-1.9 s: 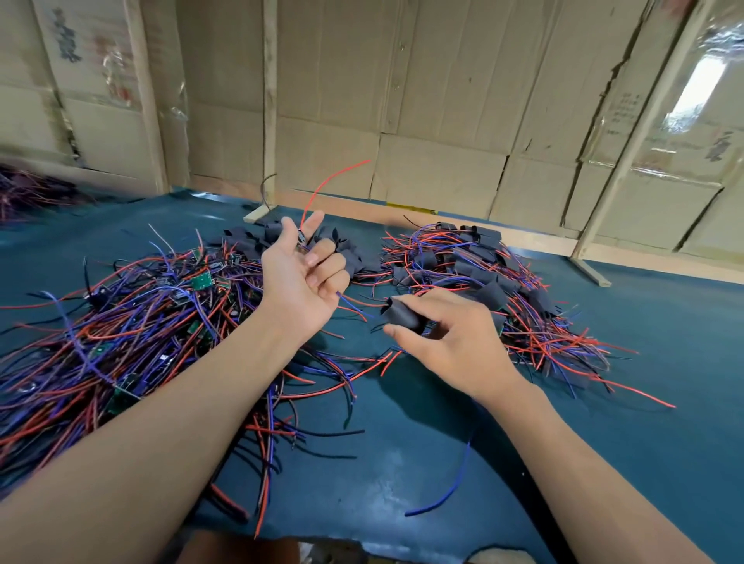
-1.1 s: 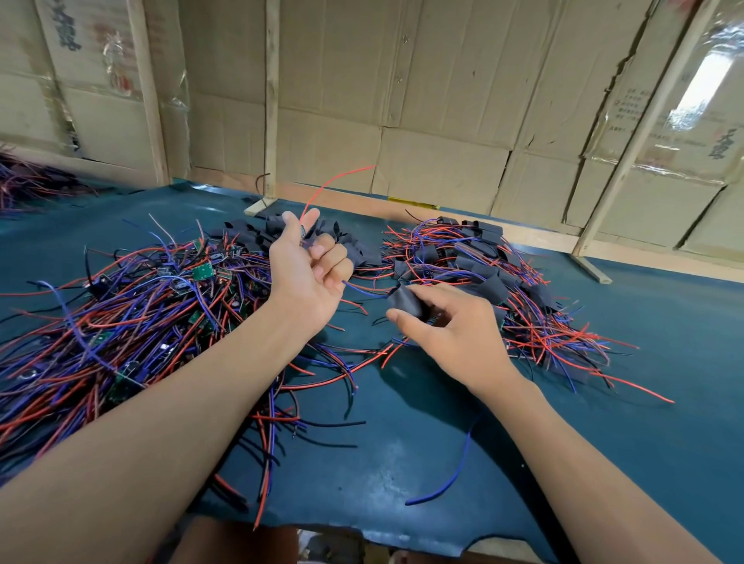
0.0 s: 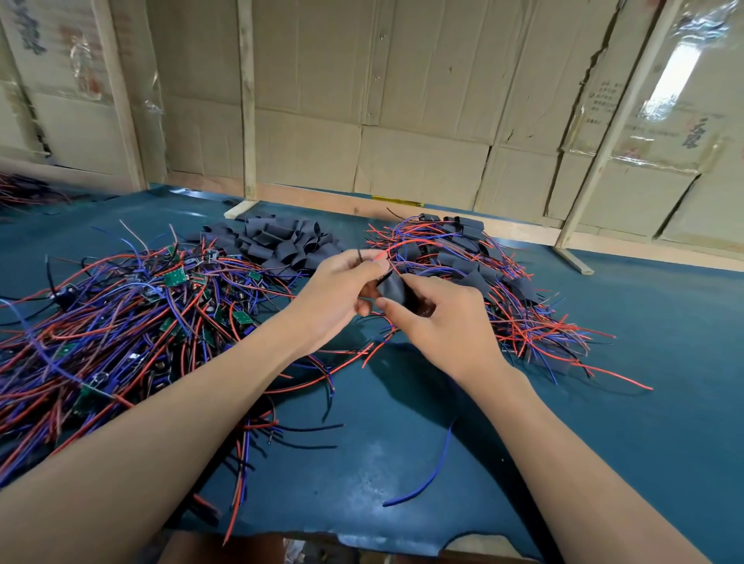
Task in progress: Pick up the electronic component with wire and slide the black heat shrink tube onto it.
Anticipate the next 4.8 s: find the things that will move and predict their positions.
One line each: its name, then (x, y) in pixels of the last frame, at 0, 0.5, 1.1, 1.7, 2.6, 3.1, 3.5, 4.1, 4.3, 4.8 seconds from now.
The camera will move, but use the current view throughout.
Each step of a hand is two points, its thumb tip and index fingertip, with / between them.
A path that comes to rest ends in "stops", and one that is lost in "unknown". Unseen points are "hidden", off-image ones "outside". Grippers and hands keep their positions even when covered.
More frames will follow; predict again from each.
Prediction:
black heat shrink tube: (393, 288) (404, 283) (415, 291) (417, 302) (410, 306) (417, 309) (440, 298) (454, 315) (459, 321) (473, 337)
small circuit board with wires: (377, 273) (387, 273) (395, 281) (404, 293) (404, 297) (417, 306) (439, 295) (454, 314) (459, 320) (473, 337)
left hand: (383, 264)/(389, 266) (388, 272)/(397, 261) (393, 282)/(397, 271) (401, 296)/(404, 291) (397, 301)/(405, 294) (418, 305)/(418, 303) (404, 324)/(437, 291) (321, 273)/(328, 258) (326, 286)/(330, 267) (336, 298)/(313, 284)
right hand: (383, 296)/(399, 302) (395, 295)/(404, 288) (397, 297)/(401, 280) (387, 314)/(399, 270) (381, 309)/(417, 314) (408, 308)/(409, 276) (427, 298)/(432, 251) (454, 335)/(429, 269) (385, 298)/(367, 276) (332, 360)/(343, 359)

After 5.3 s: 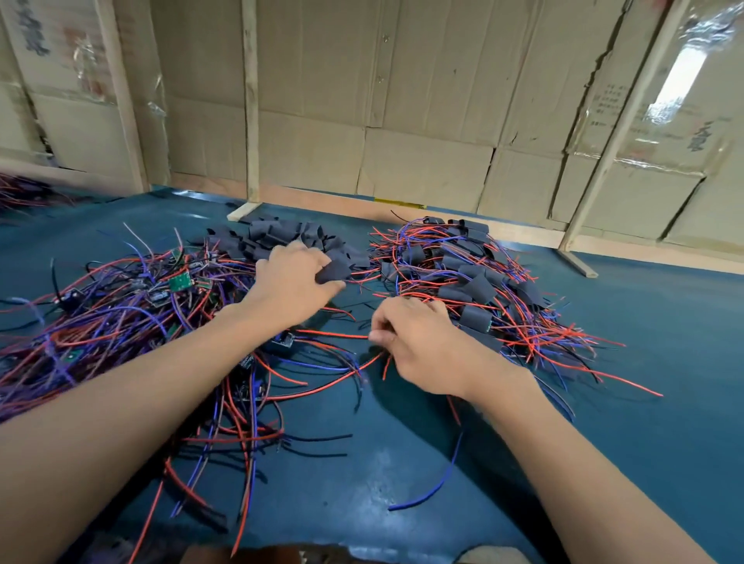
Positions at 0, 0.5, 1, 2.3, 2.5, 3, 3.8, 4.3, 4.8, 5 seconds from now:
green circuit board with wires: (282, 340) (350, 338) (370, 348) (462, 299) (434, 324) (421, 309) (432, 301) (429, 312) (459, 357) (456, 357)
black heat shrink tube: (334, 270) (329, 256) (337, 265) (344, 276) (353, 288) (356, 294) (365, 296) (359, 288) (367, 307) (369, 310)
left hand: (345, 282)/(327, 264) (334, 268)/(315, 242) (342, 278)/(332, 246) (352, 291)/(347, 257) (359, 305)/(358, 267) (360, 309)/(368, 273) (369, 316)/(376, 277) (364, 309)/(368, 271) (371, 319)/(382, 285) (373, 320)/(385, 285)
right hand: (374, 331)/(375, 335) (457, 330)/(445, 335) (365, 358)/(372, 349) (455, 308)/(445, 302) (433, 333)/(411, 322) (405, 297)/(408, 331) (418, 293)/(417, 295) (409, 308)/(403, 309) (422, 349)/(417, 303) (451, 367)/(441, 338)

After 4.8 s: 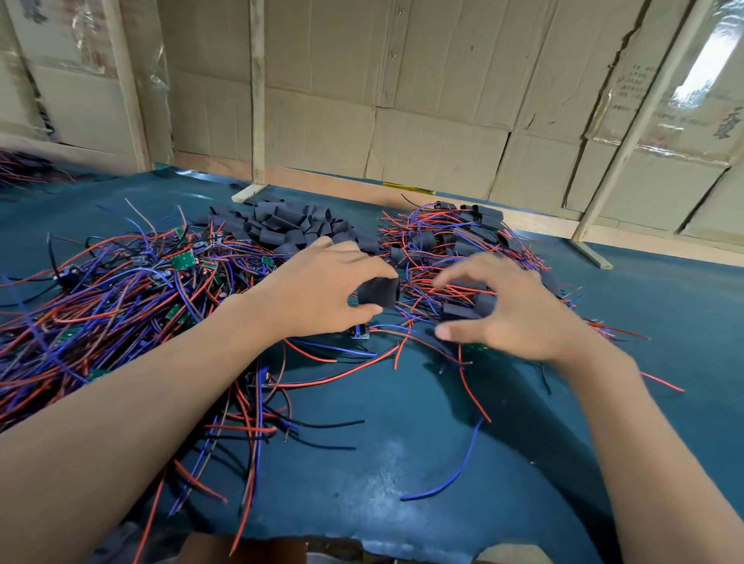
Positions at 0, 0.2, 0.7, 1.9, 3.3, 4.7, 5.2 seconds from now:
green circuit board with wires: (474, 345) (471, 346) (473, 345) (410, 282) (409, 274) hidden hidden
black heat shrink tube: (378, 292) (379, 294) (380, 294) (389, 282) (397, 274) hidden (469, 321)
green circuit board with wires: (360, 331) (360, 331) (360, 331) (360, 331) (360, 331) (401, 313) (471, 284)
left hand: (382, 304)/(394, 269) (384, 305)/(397, 269) (383, 306)/(396, 269) (384, 290)/(396, 256) (392, 282)/(403, 243) (308, 257)/(298, 224) (323, 256)/(308, 244)
right hand: (435, 336)/(431, 288) (464, 355)/(456, 325) (472, 357)/(465, 329) (414, 296)/(420, 280) (422, 285)/(432, 272) (399, 315)/(396, 313) (471, 294)/(453, 278)

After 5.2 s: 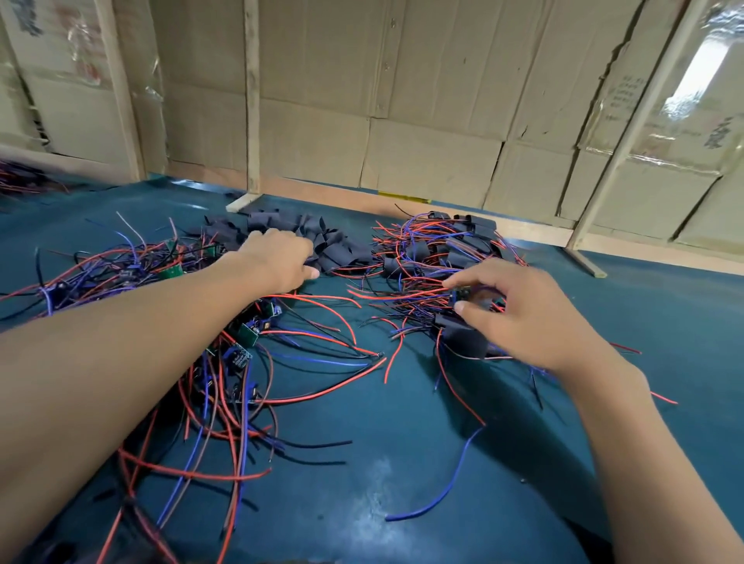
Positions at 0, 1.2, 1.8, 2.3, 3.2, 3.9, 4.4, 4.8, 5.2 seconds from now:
green circuit board with wires: (462, 297) (462, 264) (454, 259) (484, 261) (465, 264) (417, 283) (409, 286) (405, 287) (424, 271)
black heat shrink tube: hidden hidden (347, 266) (365, 255) (362, 249) (388, 275) (397, 286) (396, 288) (420, 271)
left hand: (316, 267)/(300, 255) (350, 244)/(346, 228) (347, 246)/(372, 245) (372, 266)/(373, 203) (368, 262)/(364, 206) (388, 290)/(407, 233) (393, 302)/(415, 244) (400, 302)/(414, 236) (390, 277)/(396, 225)
right hand: (462, 306)/(443, 291) (454, 249)/(445, 266) (452, 247)/(442, 261) (479, 244)/(470, 254) (464, 251)/(456, 254) (419, 297)/(416, 263) (417, 299)/(422, 268) (425, 283)/(425, 286) (453, 272)/(439, 271)

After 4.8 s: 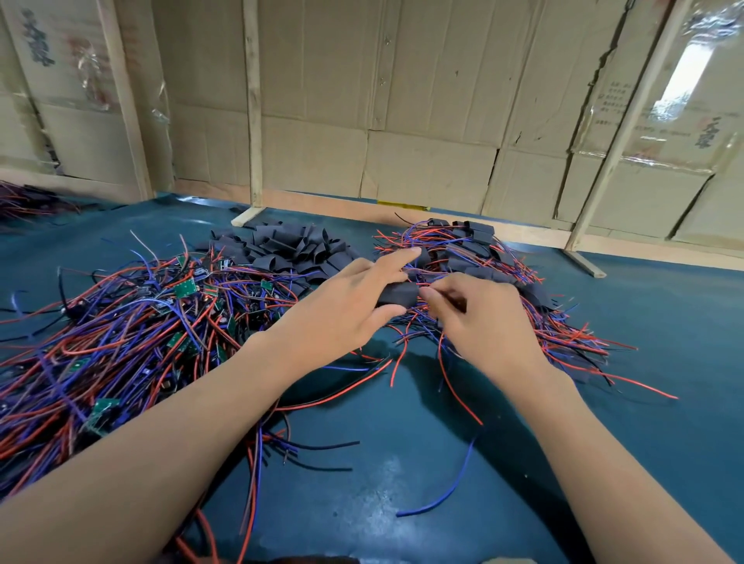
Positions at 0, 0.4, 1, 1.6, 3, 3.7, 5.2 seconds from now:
green circuit board with wires: (407, 293) (424, 277) hidden hidden hidden hidden hidden
black heat shrink tube: (399, 294) (421, 277) (487, 272) hidden hidden hidden hidden
small circuit board with wires: hidden hidden hidden (420, 319) (407, 286) (472, 257) (495, 256)
left hand: (403, 307)/(414, 244) (393, 284)/(396, 234) (286, 294)/(295, 289) (311, 281)/(318, 279) (395, 303)/(383, 300) (335, 266)/(358, 253) (360, 268)/(358, 249)
right hand: (426, 289)/(427, 291) (452, 277)/(439, 276) (484, 276)/(497, 243) (421, 324)/(403, 313) (408, 278)/(405, 287) (477, 260)/(467, 259) (498, 255)/(491, 261)

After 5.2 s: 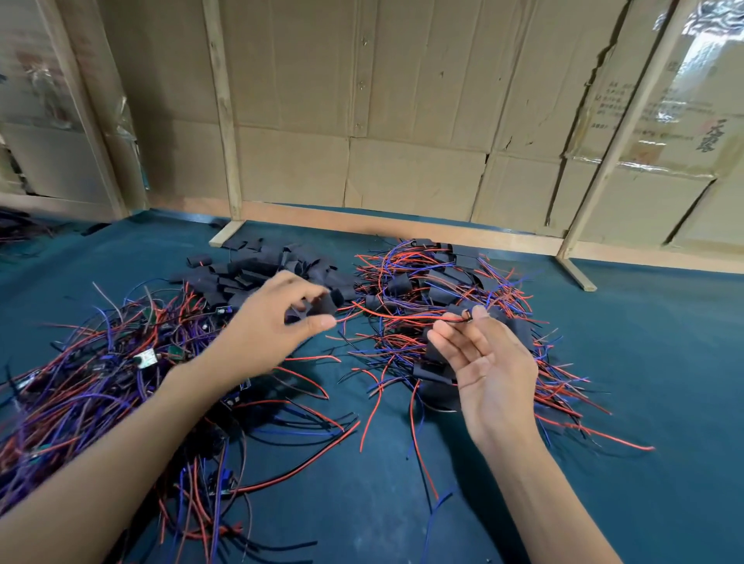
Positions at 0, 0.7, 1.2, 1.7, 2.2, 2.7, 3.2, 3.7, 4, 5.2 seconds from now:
small circuit board with wires: (468, 314) (461, 321) (454, 325) (458, 321) (428, 326) (377, 351) (379, 351) (407, 331) (468, 309) (461, 319)
black heat shrink tube: (321, 306) (335, 332) (339, 339) (343, 348) (345, 345) (358, 353) (363, 353) (402, 331) (466, 307) (461, 319)
left hand: (330, 322)/(329, 299) (335, 351)/(336, 317) (336, 354)/(346, 321) (339, 363)/(351, 329) (349, 363)/(346, 330) (359, 364)/(359, 327) (365, 365)/(364, 329) (374, 353)/(363, 293) (302, 291)/(282, 277) (301, 257)/(294, 240)
right hand: (471, 313)/(464, 318) (466, 322)/(455, 324) (456, 324)/(448, 331) (458, 319)/(455, 331) (417, 335)/(417, 330) (386, 350)/(379, 358) (391, 354)/(387, 354) (437, 327)/(432, 334) (510, 323)/(522, 320) (250, 395)/(219, 377)

